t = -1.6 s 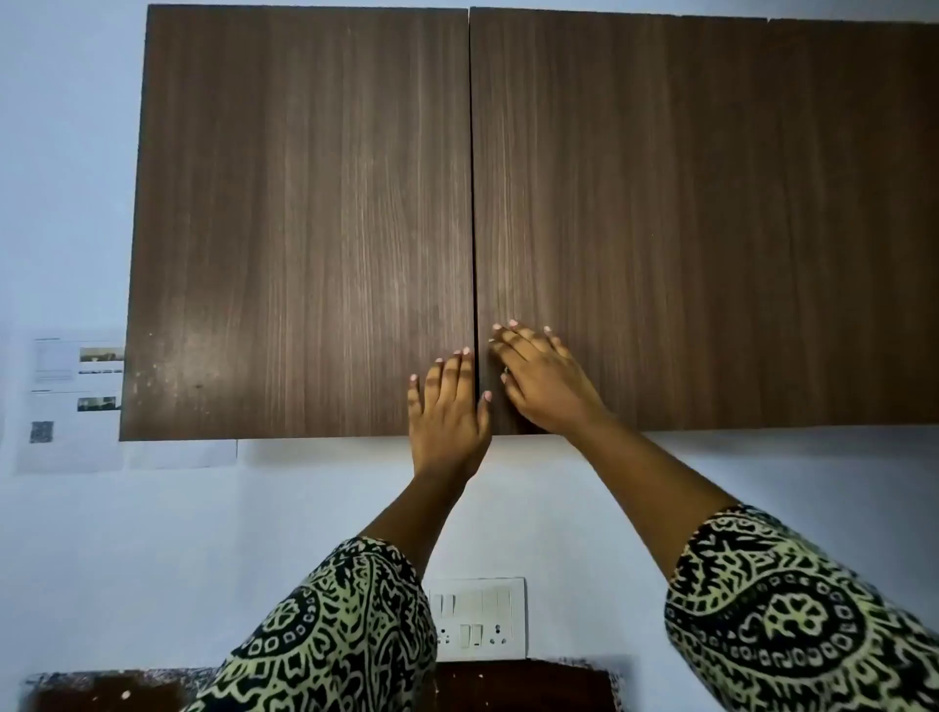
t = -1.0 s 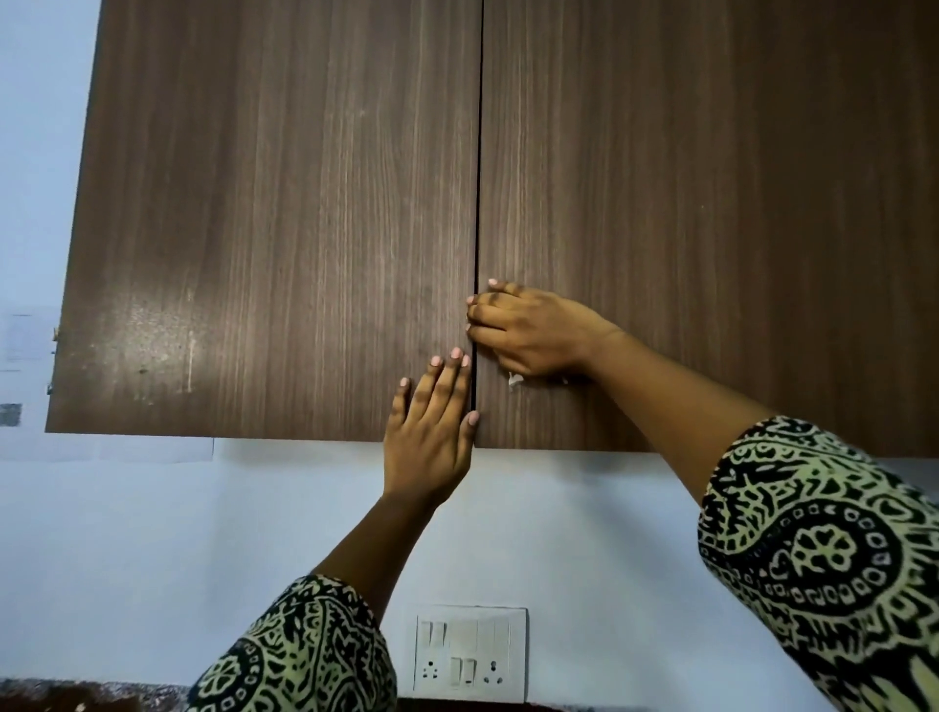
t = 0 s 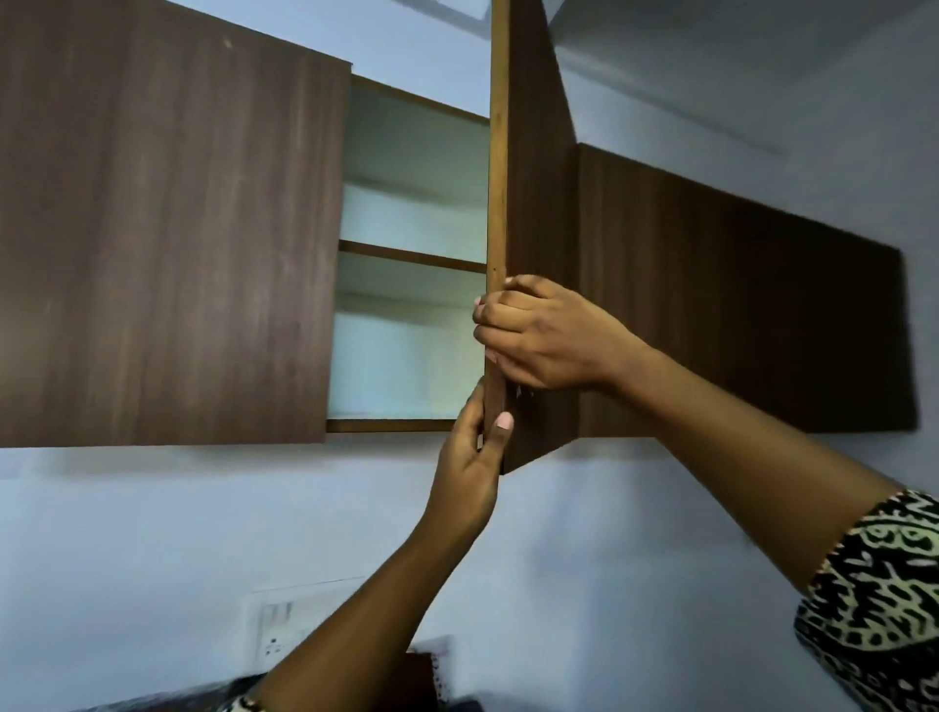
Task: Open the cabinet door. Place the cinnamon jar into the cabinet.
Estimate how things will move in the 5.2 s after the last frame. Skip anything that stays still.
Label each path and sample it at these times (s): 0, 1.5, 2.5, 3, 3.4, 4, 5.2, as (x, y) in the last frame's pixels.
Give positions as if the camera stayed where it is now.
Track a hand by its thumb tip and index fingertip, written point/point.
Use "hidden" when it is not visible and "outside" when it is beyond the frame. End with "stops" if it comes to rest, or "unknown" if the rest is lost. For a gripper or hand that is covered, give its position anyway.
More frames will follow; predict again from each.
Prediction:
brown wooden cabinet door with white inside: (536, 235) (748, 261) (748, 261) hidden hidden hidden hidden
brown wooden cabinet door with white inside: (164, 235) (164, 235) (151, 229) outside outside outside hidden
left hand: (509, 409)/(497, 366) (711, 432)/(697, 413) (330, 378)/(314, 371) (42, 337)/outside outside unknown
right hand: (488, 346)/(490, 332) (732, 371)/(720, 347) (314, 406)/(308, 406) outside unknown

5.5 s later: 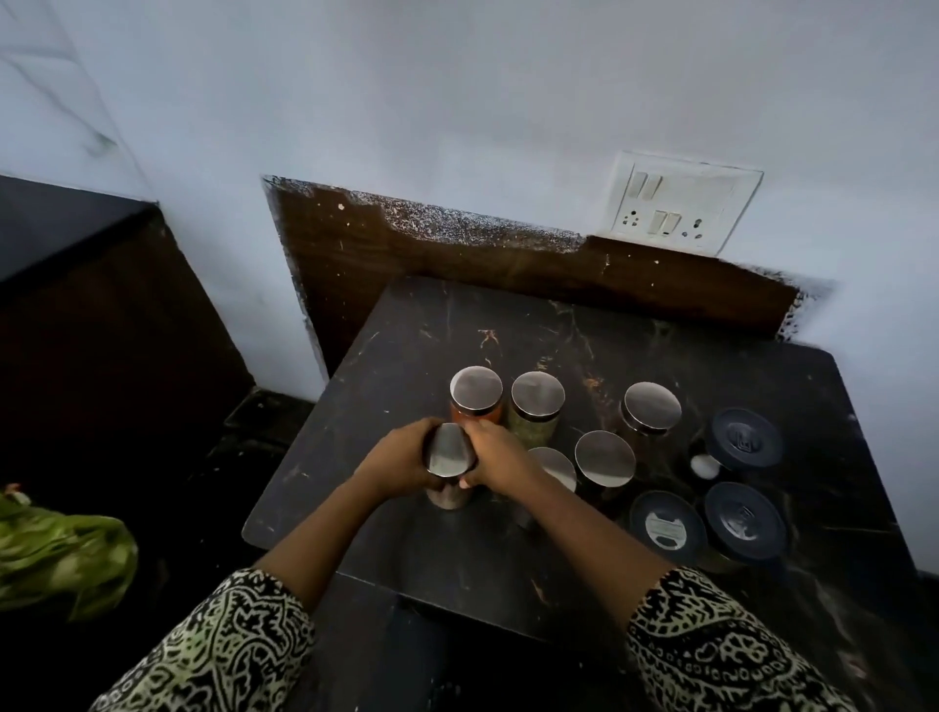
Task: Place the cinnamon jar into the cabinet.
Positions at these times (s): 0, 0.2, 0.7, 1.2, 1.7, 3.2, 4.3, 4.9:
cinnamon jar with steel lid: (449, 468) (452, 435) (551, 184) (691, 60) (774, 25) outside outside outside
left hand: (452, 483)/(449, 425) (450, 439)/(450, 381) (565, 124)/(550, 71) outside outside outside outside outside
right hand: (460, 487)/(455, 415) (465, 441)/(462, 380) (580, 159)/(593, 81) (696, 65)/outside (804, 48)/(793, 4) outside outside outside

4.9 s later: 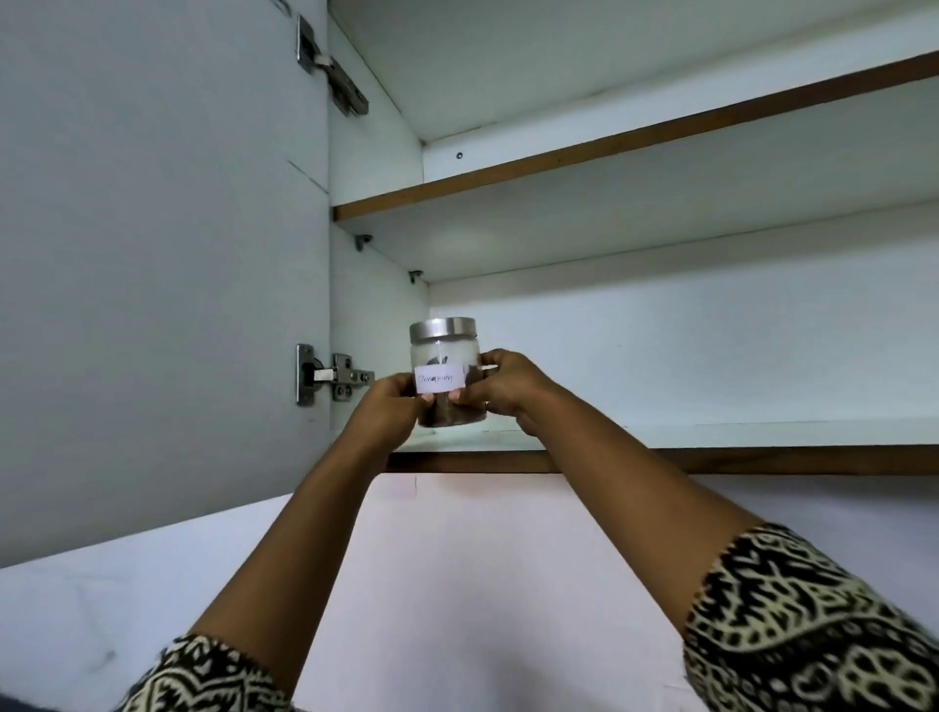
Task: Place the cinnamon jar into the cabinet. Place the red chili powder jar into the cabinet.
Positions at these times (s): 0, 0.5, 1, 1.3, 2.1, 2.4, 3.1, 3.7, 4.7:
cinnamon jar with steel lid: (448, 373) (423, 397) (415, 396) stops
left hand: (427, 400)/(434, 379) (394, 416)/(391, 412) (380, 409)/(381, 390) (419, 532)/(424, 499) outside outside outside outside unknown
right hand: (448, 406)/(470, 368) (420, 422)/(431, 414) (406, 410)/(442, 389) (428, 555)/(441, 493) outside outside outside outside unknown

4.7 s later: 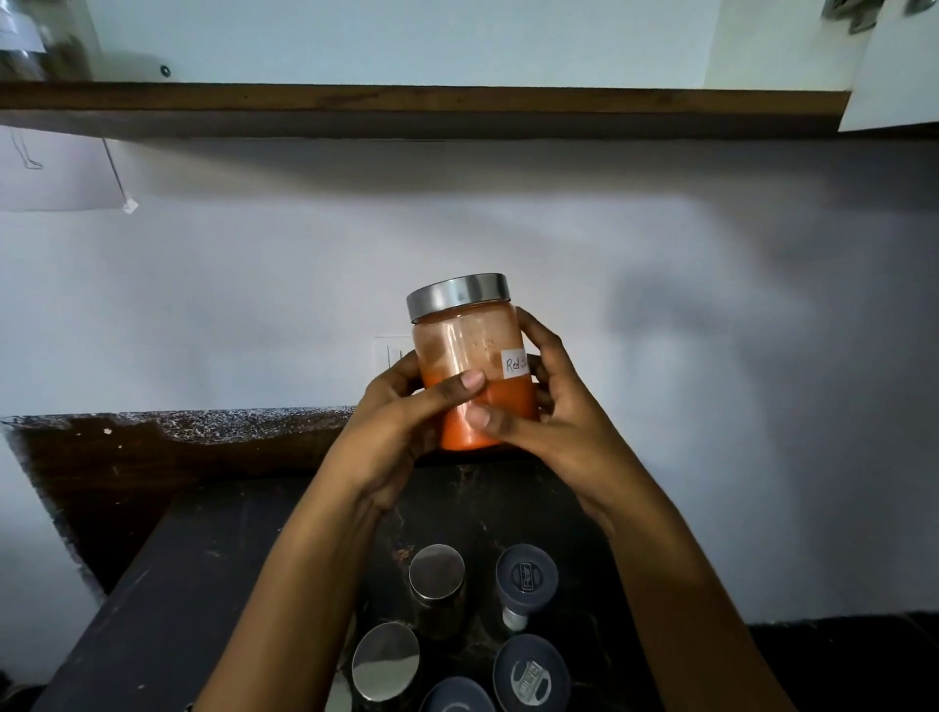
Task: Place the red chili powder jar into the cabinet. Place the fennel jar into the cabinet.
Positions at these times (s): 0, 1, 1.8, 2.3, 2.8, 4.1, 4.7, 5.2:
red chili powder jar with steel lid: (471, 363) (499, 342) (211, 70) outside (107, 26) hidden hidden hidden
fennel jar with steel lid: (308, 612) (308, 612) (308, 612) (308, 612) (308, 612) (308, 612) (307, 614) (296, 506)
left hand: (489, 386)/(472, 353) (490, 381)/(465, 337) (203, 137)/(178, 75) (58, 7)/outside (91, 50)/(87, 48) (226, 470)/(232, 449) (299, 640)/(304, 576) (288, 518)/(300, 457)
right hand: (472, 415)/(507, 306) (510, 398)/(530, 311) (189, 126)/(241, 48) (70, 22)/outside (100, 71)/(139, 62) (244, 504)/(254, 464) (312, 628)/(339, 562) (301, 520)/(332, 459)

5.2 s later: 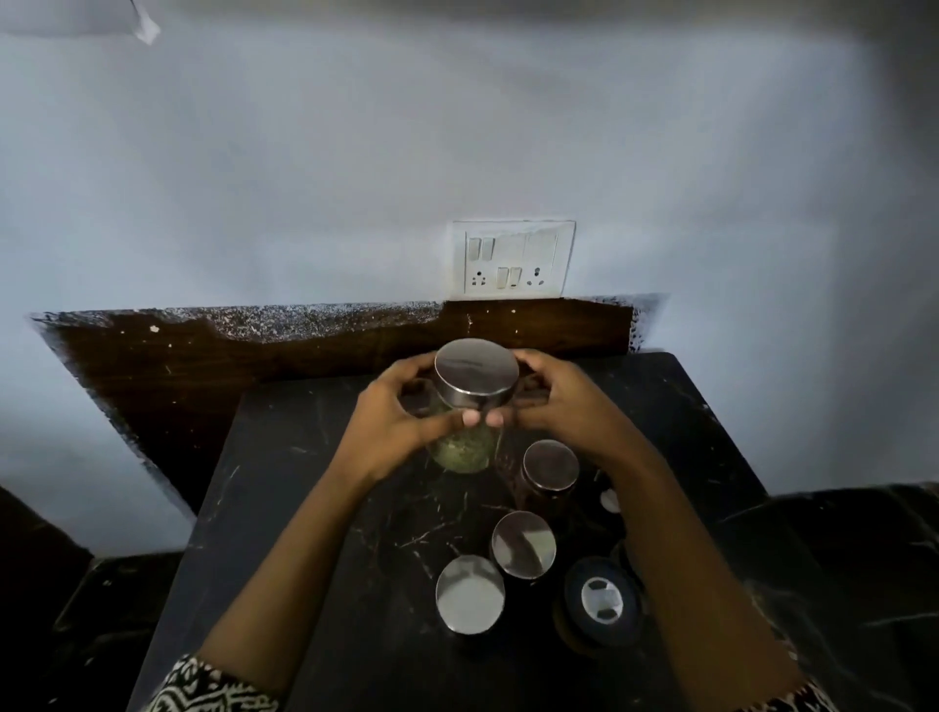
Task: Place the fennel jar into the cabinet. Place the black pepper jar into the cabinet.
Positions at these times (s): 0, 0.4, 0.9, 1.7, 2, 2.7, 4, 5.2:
fennel jar with steel lid: (471, 407) (620, 292) (821, 263) outside outside outside outside hidden
left hand: (477, 419)/(450, 354) (591, 279)/(560, 246) (780, 271)/(704, 238) (808, 273)/(790, 241) (825, 233)/(749, 203) (854, 100)/outside outside (432, 392)/(425, 339)
right hand: (484, 422)/(488, 357) (592, 362)/(609, 229) (733, 350)/(744, 218) (831, 321)/(882, 205) (897, 290)/(922, 184) outside outside (438, 421)/(441, 364)

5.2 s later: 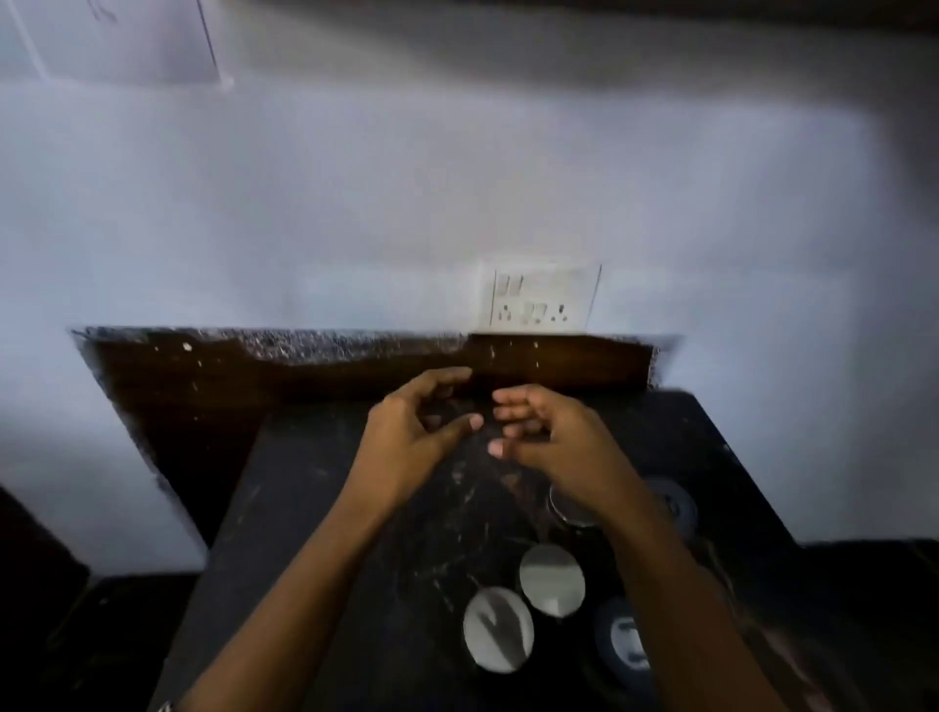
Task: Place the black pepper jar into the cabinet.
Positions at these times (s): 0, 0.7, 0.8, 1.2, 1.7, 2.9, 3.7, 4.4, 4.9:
black pepper jar with steel lid: (499, 636) (492, 639) (491, 625) (507, 498) (583, 353) (799, 292) (823, 284) (892, 207) outside
left hand: (478, 421)/(474, 369) (499, 693)/(484, 590) (497, 677)/(483, 577) (513, 525)/(497, 447) (604, 332)/(587, 298) (889, 318)/(764, 260) (900, 330)/(803, 282) outside/(927, 177) outside
right hand: (485, 451)/(486, 395) (502, 664)/(492, 563) (509, 649)/(492, 551) (529, 524)/(529, 415) (613, 414)/(611, 314) (927, 352)/(903, 264) outside outside outside

